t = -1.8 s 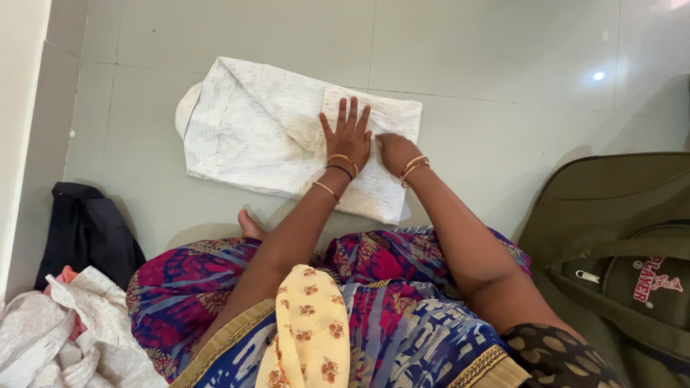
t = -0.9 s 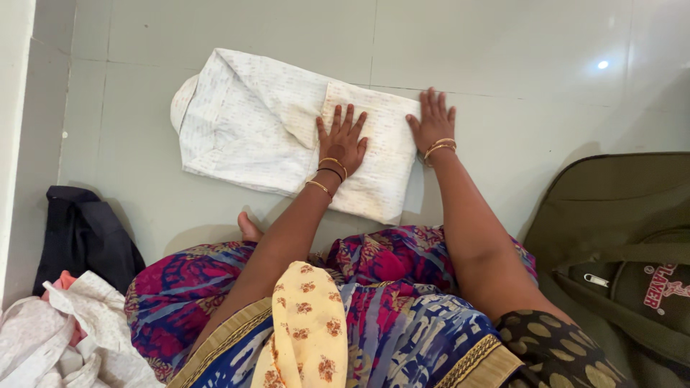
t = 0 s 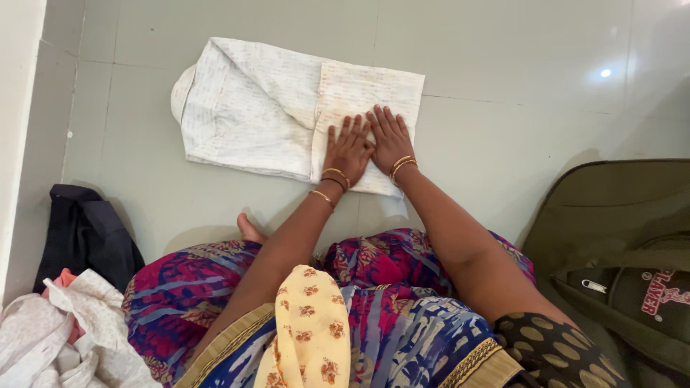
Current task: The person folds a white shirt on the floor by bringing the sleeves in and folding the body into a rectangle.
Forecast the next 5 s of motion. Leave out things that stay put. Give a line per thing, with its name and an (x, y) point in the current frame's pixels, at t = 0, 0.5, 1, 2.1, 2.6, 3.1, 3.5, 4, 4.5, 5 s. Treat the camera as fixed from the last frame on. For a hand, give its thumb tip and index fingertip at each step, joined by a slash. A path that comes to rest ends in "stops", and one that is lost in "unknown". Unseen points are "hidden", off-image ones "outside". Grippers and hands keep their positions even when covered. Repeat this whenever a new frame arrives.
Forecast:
white collared shirt: (300, 116) (301, 117) (301, 118) (303, 116) (303, 118) (304, 119) (311, 122) stops
left hand: (372, 149)/(369, 119) (339, 144)/(337, 115) (369, 145)/(361, 115) (318, 142)/(304, 118) (353, 144)/(352, 117) (352, 150)/(352, 123) (354, 159)/(358, 132) stops
right hand: (368, 140)/(370, 111) (363, 141)/(370, 113) (365, 142)/(369, 114) (364, 143)/(370, 115) (362, 144)/(368, 117) (359, 147)/(371, 129) (356, 151)/(354, 122) (401, 124)/(406, 102) (361, 129)/(361, 99) (364, 132)/(362, 110)

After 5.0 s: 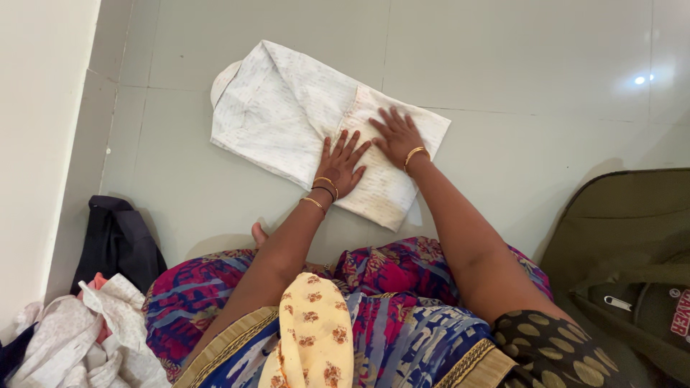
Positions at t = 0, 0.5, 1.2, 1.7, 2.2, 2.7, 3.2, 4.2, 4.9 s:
white collared shirt: (322, 131) (322, 131) (323, 131) (323, 129) (324, 129) (323, 129) (324, 128) (308, 101) (305, 99)
left hand: (364, 167)/(369, 140) (363, 166)/(367, 140) (363, 166)/(368, 140) (363, 165)/(368, 138) (363, 165)/(369, 139) (363, 164)/(367, 139) (363, 163)/(368, 137) (355, 125)/(353, 98) (352, 122)/(349, 97)
right hand: (373, 140)/(371, 118) (423, 117)/(426, 98) (398, 117)/(404, 94) (380, 132)/(379, 109) (387, 121)/(393, 95) (372, 133)/(370, 111) (399, 119)/(400, 99) (357, 136)/(356, 106) (397, 107)/(409, 87)

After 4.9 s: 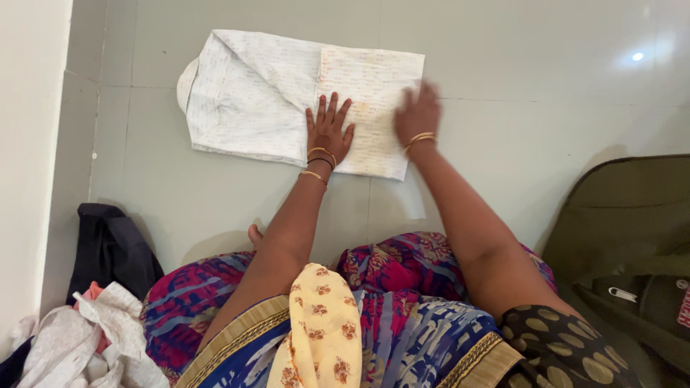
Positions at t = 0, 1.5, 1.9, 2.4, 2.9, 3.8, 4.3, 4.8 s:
white collared shirt: (303, 103) (385, 134) (380, 130) (385, 129) (379, 119) (394, 134) (398, 150) (404, 197)
left hand: (351, 126)/(348, 100) (358, 210)/(350, 175) (363, 213)/(356, 181) (410, 242)/(405, 207) (405, 221)/(406, 204) (346, 180)/(339, 177) (351, 195)/(334, 169) (344, 216)/(354, 208)
right hand: (397, 110)/(409, 89) (392, 189)/(407, 153) (402, 158)/(424, 124) (412, 128)/(427, 100) (402, 114)/(412, 87) (431, 190)/(442, 199) (444, 193)/(473, 167) (479, 230)/(468, 222)

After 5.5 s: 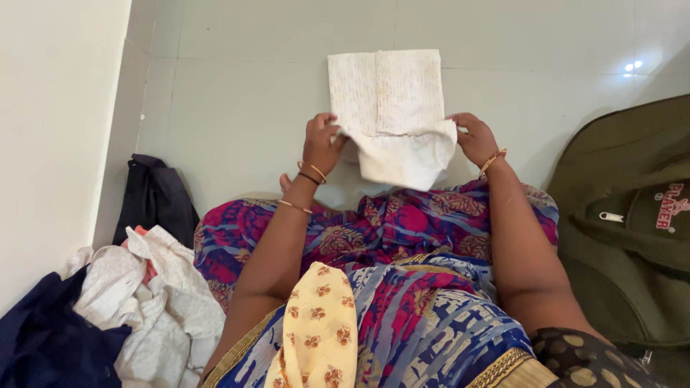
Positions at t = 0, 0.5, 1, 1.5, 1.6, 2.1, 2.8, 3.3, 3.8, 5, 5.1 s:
white collared shirt: (390, 120) (381, 97) (381, 111) (375, 87) (374, 98) stops
left hand: (344, 138)/(343, 131) (336, 94)/(328, 98) (329, 121)/(329, 125) (318, 90)/(321, 84) (320, 95)/(317, 89) (329, 107)/(309, 100) (321, 105)/(322, 114) (333, 140)/(326, 135) (313, 128)/(313, 131) (386, 147)/(387, 121) (386, 147)/(389, 121)
right hand: (452, 130)/(448, 122) (429, 92)/(432, 107) (434, 107)/(439, 107) (433, 72)/(433, 66) (429, 85)/(436, 76) (424, 97)/(440, 92) (421, 99)/(429, 104) (422, 132)/(434, 118) (425, 140)/(433, 117) (377, 107)/(386, 82) (383, 101)/(395, 77)

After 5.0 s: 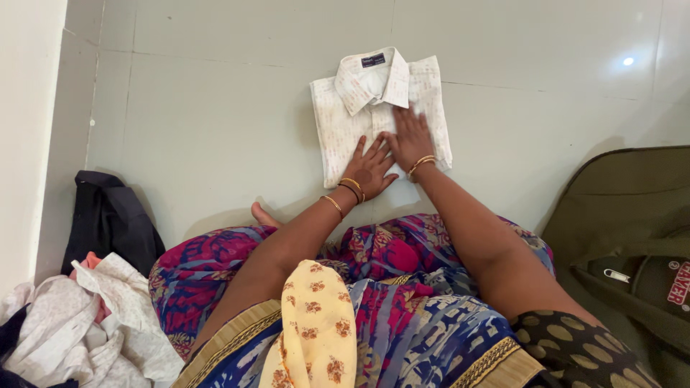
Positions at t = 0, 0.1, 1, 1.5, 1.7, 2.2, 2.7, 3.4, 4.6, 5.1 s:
left hand: (395, 177)/(397, 149) (395, 177)/(399, 149) (386, 165)/(383, 134) (330, 128)/(307, 105) (330, 119)/(306, 95) (351, 120)/(332, 97) (320, 100)/(303, 80) (390, 178)/(387, 147) stops

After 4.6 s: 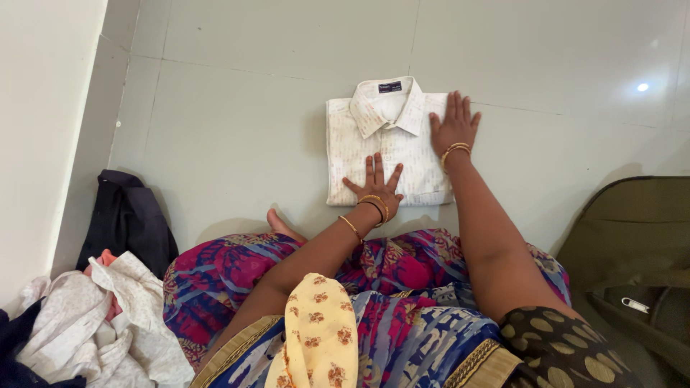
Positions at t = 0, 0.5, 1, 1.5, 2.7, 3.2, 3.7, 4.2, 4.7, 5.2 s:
white collared shirt: (389, 144) (389, 143) (390, 142) (388, 130) (384, 131) (384, 131) (384, 130) (385, 131) (391, 151) (390, 177)
left hand: (402, 194)/(401, 163) (401, 193)/(401, 162) (402, 192)/(401, 161) (396, 176)/(383, 145) (321, 130)/(296, 113) (359, 133)/(344, 105) (354, 122)/(338, 91) (353, 129)/(336, 100) (348, 168)/(333, 143) (346, 190)/(332, 165)
right hand: (432, 115)/(452, 94) (404, 118)/(419, 93) (441, 105)/(460, 86) (379, 141)/(380, 113) (376, 142)/(378, 114) (376, 143)/(376, 118) (376, 143)/(375, 119) (376, 143)/(376, 118) (383, 164)/(381, 140) (409, 175)/(421, 145)

